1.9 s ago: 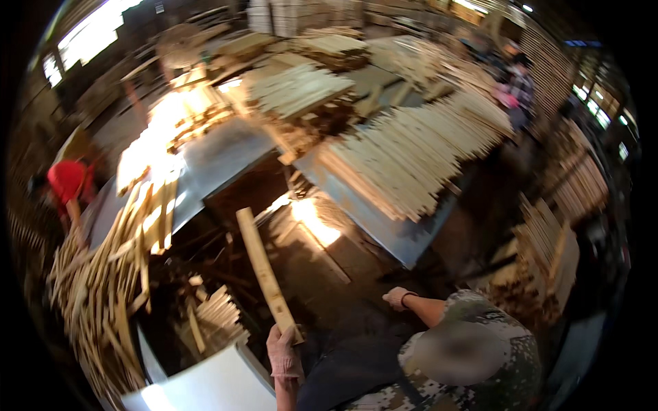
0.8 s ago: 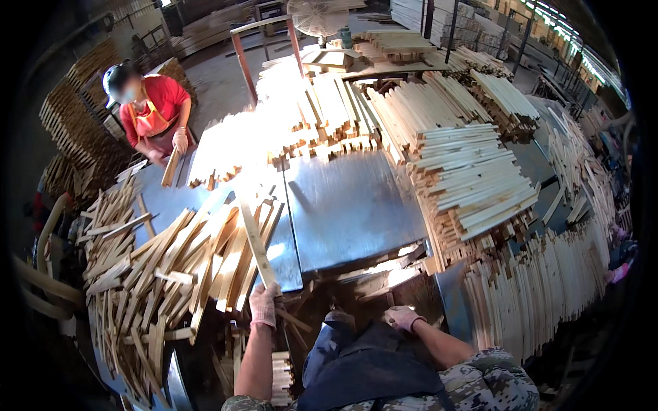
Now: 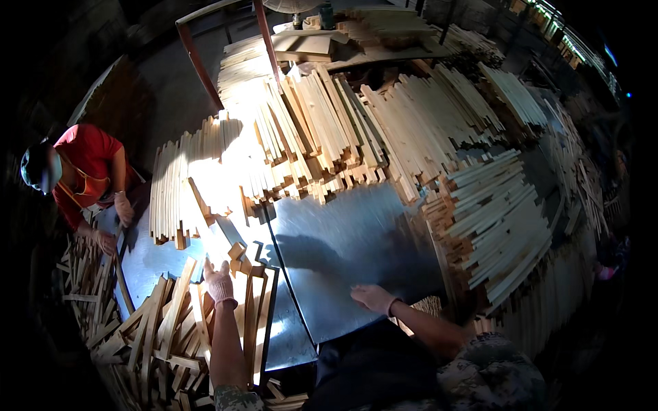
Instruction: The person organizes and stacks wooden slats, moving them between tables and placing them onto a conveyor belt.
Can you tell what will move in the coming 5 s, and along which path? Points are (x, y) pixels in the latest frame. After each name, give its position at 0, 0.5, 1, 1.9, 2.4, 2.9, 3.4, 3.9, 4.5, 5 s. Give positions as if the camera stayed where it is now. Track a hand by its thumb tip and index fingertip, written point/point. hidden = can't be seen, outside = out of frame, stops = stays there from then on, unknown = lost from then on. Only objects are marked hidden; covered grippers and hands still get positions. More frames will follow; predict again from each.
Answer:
single wooden slat: (209, 224) (196, 340) stops
small bundle of wooden slats: (280, 128) (280, 128) (265, 119) (310, 187) (495, 185) (533, 192) (512, 186) (515, 180) stops
left hand: (222, 265)/(203, 261) (263, 197)/(238, 187) (271, 174)/(262, 175) (300, 246)/(301, 247) (477, 256)/(461, 240) (532, 246)/(513, 241) (525, 236)/(516, 249) (497, 222)/(489, 233) (314, 208)/(305, 210) (310, 158)/(294, 157)
right hand: (350, 292)/(351, 296) (290, 163)/(301, 147) (283, 163)/(294, 154) (316, 243)/(331, 225) (503, 233)/(495, 233) (541, 225)/(537, 235) (528, 224)/(528, 217) (524, 197)/(529, 191) (376, 156)/(380, 153) (366, 152)/(376, 145)

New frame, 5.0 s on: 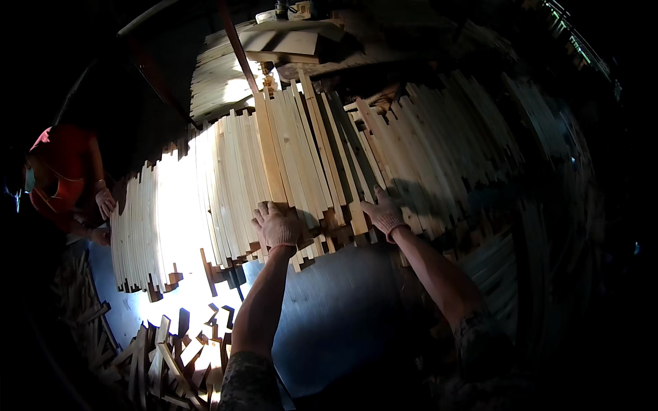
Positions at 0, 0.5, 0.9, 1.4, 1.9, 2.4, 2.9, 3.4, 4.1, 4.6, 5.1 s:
wide bundle of wooden slats: (314, 159) (304, 168) (303, 173) (311, 175) (319, 250) (322, 246) (329, 290) (322, 319) (263, 401) outside outside
left hand: (291, 210)/(272, 205) (291, 249)/(272, 236) (275, 253)/(266, 254) (278, 267)/(275, 266) (289, 333)/(289, 334) (292, 281)/(291, 276) (304, 332)/(300, 327) (302, 387)/(296, 372) outside outside unknown
right hand: (362, 203)/(377, 187) (356, 193)/(365, 184) (353, 189)/(365, 177) (355, 198)/(364, 195) (383, 265)/(385, 265) (391, 244)/(388, 238) (393, 298)/(393, 290) (388, 332)/(387, 321) (313, 406)/(308, 401) outside outside

